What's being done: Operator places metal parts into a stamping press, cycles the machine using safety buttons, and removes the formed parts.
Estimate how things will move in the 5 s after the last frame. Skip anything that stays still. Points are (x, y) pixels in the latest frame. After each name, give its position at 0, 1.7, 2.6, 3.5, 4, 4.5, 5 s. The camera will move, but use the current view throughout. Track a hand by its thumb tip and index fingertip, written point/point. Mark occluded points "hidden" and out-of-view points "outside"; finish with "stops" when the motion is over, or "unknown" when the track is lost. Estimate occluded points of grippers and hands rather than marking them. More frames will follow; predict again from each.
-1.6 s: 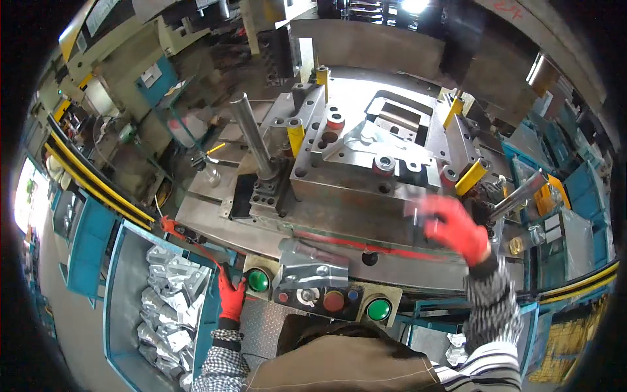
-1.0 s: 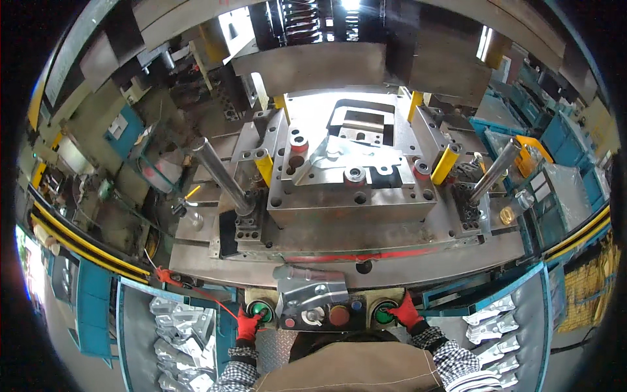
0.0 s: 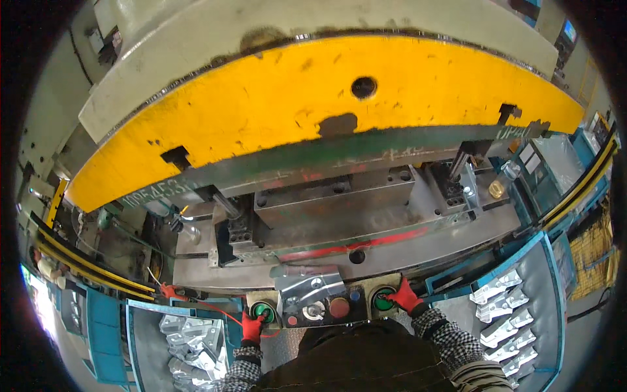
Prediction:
stamped silver metal bracket: hidden (290, 298) (305, 281) (310, 279) stops
stamped silver metal bracket: hidden hidden (509, 202) (346, 138) (333, 150) stops
left hand: (263, 313)/(251, 301) (244, 310)/(236, 296) (286, 306)/(266, 290) (265, 325)/(253, 315) (251, 325)/(234, 317) (264, 312)/(251, 301) (266, 314)/(250, 302)
right hand: (382, 297)/(395, 271) (467, 191)/(477, 188) (510, 231)/(510, 224) (362, 127)/(356, 127) (344, 145)/(342, 132) (385, 298)/(390, 277) (382, 297)/(389, 276)

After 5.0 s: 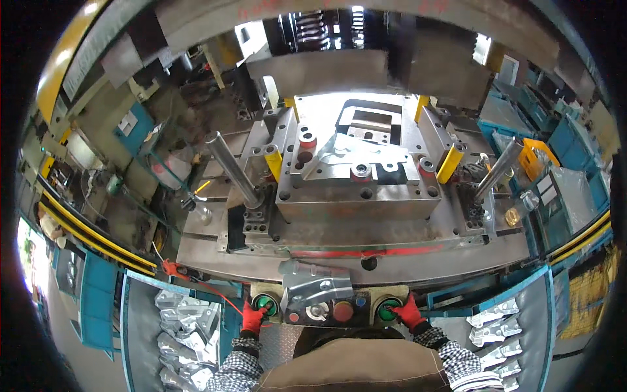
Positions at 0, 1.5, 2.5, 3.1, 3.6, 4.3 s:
stamped silver metal bracket: (363, 152) (345, 149) (308, 293) (316, 281) stops
stamped silver metal bracket: hidden hidden hidden (508, 219) (456, 222) (364, 151)
left hand: (267, 307)/(253, 292) (330, 144)/(320, 127) (269, 304)/(262, 290) (290, 308)/(271, 297) (295, 298)/(282, 278) (295, 301)/(279, 284)
right hand: (386, 307)/(396, 287) (424, 299)/(427, 291) (482, 214)/(490, 214) (511, 242)/(514, 239) (467, 225)/(465, 202) (377, 147)/(369, 150)

